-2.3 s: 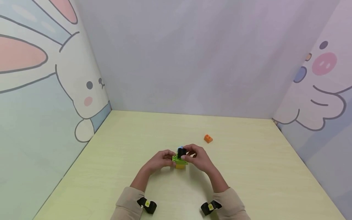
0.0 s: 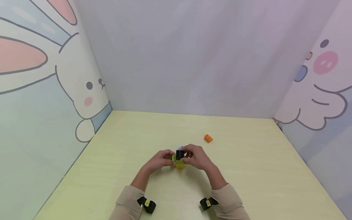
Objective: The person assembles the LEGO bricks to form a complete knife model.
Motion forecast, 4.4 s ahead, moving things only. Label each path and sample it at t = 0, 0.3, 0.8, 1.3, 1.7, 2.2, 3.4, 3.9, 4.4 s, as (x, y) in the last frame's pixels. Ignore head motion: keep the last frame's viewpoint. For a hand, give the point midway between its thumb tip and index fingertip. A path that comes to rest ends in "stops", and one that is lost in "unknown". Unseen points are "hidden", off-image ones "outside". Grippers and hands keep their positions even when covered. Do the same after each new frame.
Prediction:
right hand: (180, 158) (180, 158) (180, 159) (182, 156) (184, 156) (186, 153) (185, 150) (185, 152) (189, 151)

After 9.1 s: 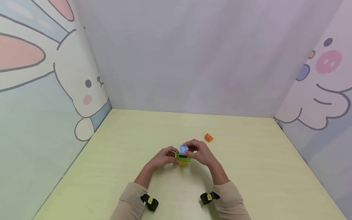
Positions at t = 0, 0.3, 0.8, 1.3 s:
right hand: (185, 152) (184, 152) (190, 149) (198, 151)

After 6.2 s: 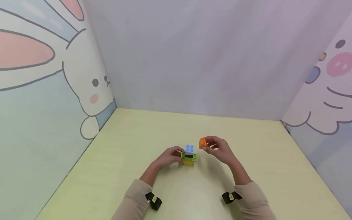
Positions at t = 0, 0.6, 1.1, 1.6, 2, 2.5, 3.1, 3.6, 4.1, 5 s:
orange sloped LEGO brick: (203, 143) (198, 143) (195, 144) (190, 144) (189, 145) (190, 145) (190, 146) (190, 146) (190, 146) (191, 138)
right hand: (205, 145) (199, 144) (196, 146) (191, 146) (191, 147) (190, 148) (191, 149) (192, 150) (192, 151) (193, 143)

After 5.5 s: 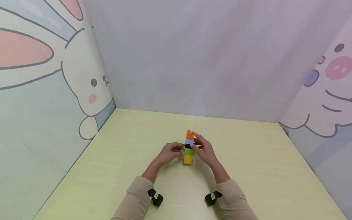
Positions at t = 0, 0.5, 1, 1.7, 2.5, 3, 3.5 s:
green and yellow LEGO handle assembly: (188, 155) (188, 153) (190, 153) (195, 151) stops
black LEGO brick: (188, 146) (189, 142) (191, 142) (196, 141) stops
light blue LEGO brick: (189, 142) (189, 138) (191, 138) (197, 138) stops
orange sloped LEGO brick: (190, 135) (190, 133) (192, 132) (197, 133) stops
left hand: (184, 151) (186, 147) (189, 148) (194, 149) (196, 149) (196, 149) (191, 149)
right hand: (192, 140) (192, 140) (194, 140) (199, 141) (200, 142) (200, 143) (203, 143)

